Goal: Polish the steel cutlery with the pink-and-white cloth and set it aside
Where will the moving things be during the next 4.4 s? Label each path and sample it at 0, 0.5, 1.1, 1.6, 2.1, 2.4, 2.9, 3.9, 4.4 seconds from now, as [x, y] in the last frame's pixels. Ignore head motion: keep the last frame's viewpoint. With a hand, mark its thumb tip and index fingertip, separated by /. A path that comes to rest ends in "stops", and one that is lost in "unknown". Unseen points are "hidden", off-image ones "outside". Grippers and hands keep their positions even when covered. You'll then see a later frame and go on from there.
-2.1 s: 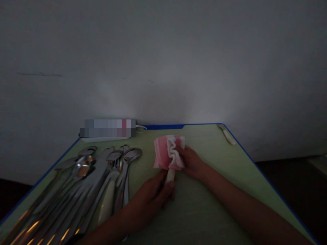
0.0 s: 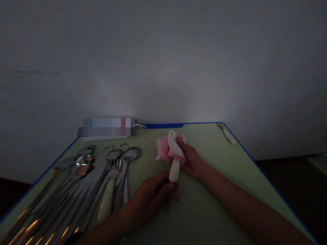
steel fork with cream handle: [176, 159] [176, 159] [176, 159] [176, 160] [176, 161] [176, 161] [177, 162] [172, 161] [169, 168]
left hand: [175, 184]/[177, 191] [175, 184]/[176, 192] [176, 188]/[178, 191] [176, 187]/[176, 195] [177, 188]/[177, 198] [177, 189]/[176, 197] [178, 190]/[176, 198] [172, 175]/[169, 195] [171, 179]/[173, 187]
right hand: [178, 138]/[172, 145] [178, 137]/[172, 145] [178, 137]/[172, 145] [178, 137]/[172, 145] [178, 136]/[172, 146] [178, 137]/[172, 146] [178, 137]/[172, 145] [182, 136]/[172, 141] [171, 150]/[170, 148]

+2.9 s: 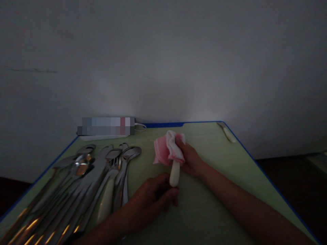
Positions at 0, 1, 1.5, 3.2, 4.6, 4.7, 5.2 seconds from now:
steel fork with cream handle: [176, 162] [171, 160] [168, 167] [171, 157] [171, 164] [171, 164] [174, 161]
left hand: [177, 190]/[176, 197] [171, 174]/[169, 195] [170, 178]/[172, 186] [167, 175]/[172, 178] [169, 176]/[173, 179] [171, 178]/[171, 188] [172, 182]/[175, 189]
right hand: [178, 137]/[171, 144] [181, 135]/[171, 141] [170, 150]/[169, 148] [186, 139]/[178, 143] [172, 147]/[168, 147] [174, 144]/[169, 146] [176, 140]/[174, 138]

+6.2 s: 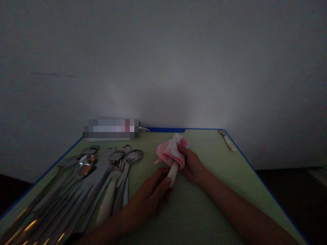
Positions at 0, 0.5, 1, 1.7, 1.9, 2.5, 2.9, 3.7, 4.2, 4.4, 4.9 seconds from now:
steel fork with cream handle: [175, 165] [172, 163] [175, 156] [176, 156] [176, 156] [175, 157] [176, 157] [176, 158] stops
left hand: [171, 179]/[174, 180] [170, 176]/[169, 192] [173, 179]/[175, 182] [172, 175]/[170, 176] [172, 174]/[171, 177] [172, 175]/[171, 178] [172, 177]/[172, 177] [172, 177]/[173, 180] [172, 178]/[172, 182] [173, 178]/[174, 181] [171, 176]/[173, 188]

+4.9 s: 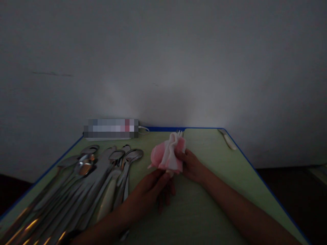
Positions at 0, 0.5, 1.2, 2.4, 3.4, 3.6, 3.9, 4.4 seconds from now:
steel fork with cream handle: [174, 158] [172, 156] [172, 159] [174, 163] [172, 158] [174, 161] [174, 171] [175, 171]
left hand: [171, 175]/[173, 188] [169, 174]/[170, 188] [170, 173]/[170, 189] [174, 184]/[173, 195] [166, 173]/[170, 166] [169, 184]/[176, 176] [173, 194]/[180, 187] [174, 195]/[177, 195]
right hand: [176, 151]/[168, 152] [168, 172]/[161, 162] [174, 152]/[168, 155] [177, 146]/[173, 148] [189, 137]/[180, 138] [185, 139]/[179, 143] [173, 152]/[170, 150] [181, 144]/[176, 154]

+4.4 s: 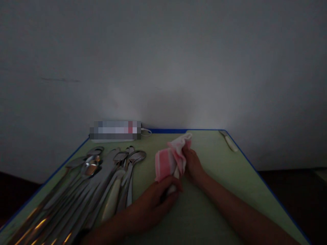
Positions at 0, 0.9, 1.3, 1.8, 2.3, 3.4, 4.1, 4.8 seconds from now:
pink-and-white striped cloth: [172, 159] [174, 148] [179, 138] [175, 111] [187, 168] [183, 160] [180, 127] [182, 117]
steel fork with cream handle: [177, 172] [154, 141] [166, 152] [169, 132] [160, 148] [157, 143] [161, 124] [169, 120]
left hand: [177, 196]/[180, 196] [145, 145]/[143, 165] [169, 175]/[169, 180] [171, 154]/[174, 161] [148, 155]/[145, 171] [143, 156]/[152, 162] [148, 126]/[153, 143] [168, 128]/[171, 139]
right hand: [183, 146]/[178, 156] [185, 146]/[174, 135] [185, 138]/[186, 134] [190, 109]/[186, 107] [187, 149]/[180, 152] [185, 140]/[176, 142] [187, 107]/[193, 125] [190, 102]/[186, 105]

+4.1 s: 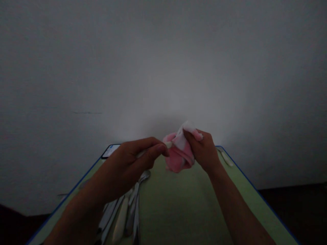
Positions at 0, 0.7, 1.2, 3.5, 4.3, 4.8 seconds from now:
pink-and-white striped cloth: [181, 146] [182, 138] [185, 136] [186, 137] [186, 136] [180, 149]
steel fork with cream handle: [169, 145] [173, 142] [179, 142] [178, 141] [181, 151] [170, 162]
left hand: [163, 148]/[164, 159] [174, 148]/[175, 156] [179, 148]/[182, 155] [175, 148]/[176, 155] [183, 162]/[186, 159] [162, 184]/[166, 185]
right hand: [186, 132]/[190, 144] [187, 127]/[184, 129] [191, 126]/[186, 126] [193, 131]/[187, 134] [194, 129]/[186, 131] [182, 141]/[176, 143]

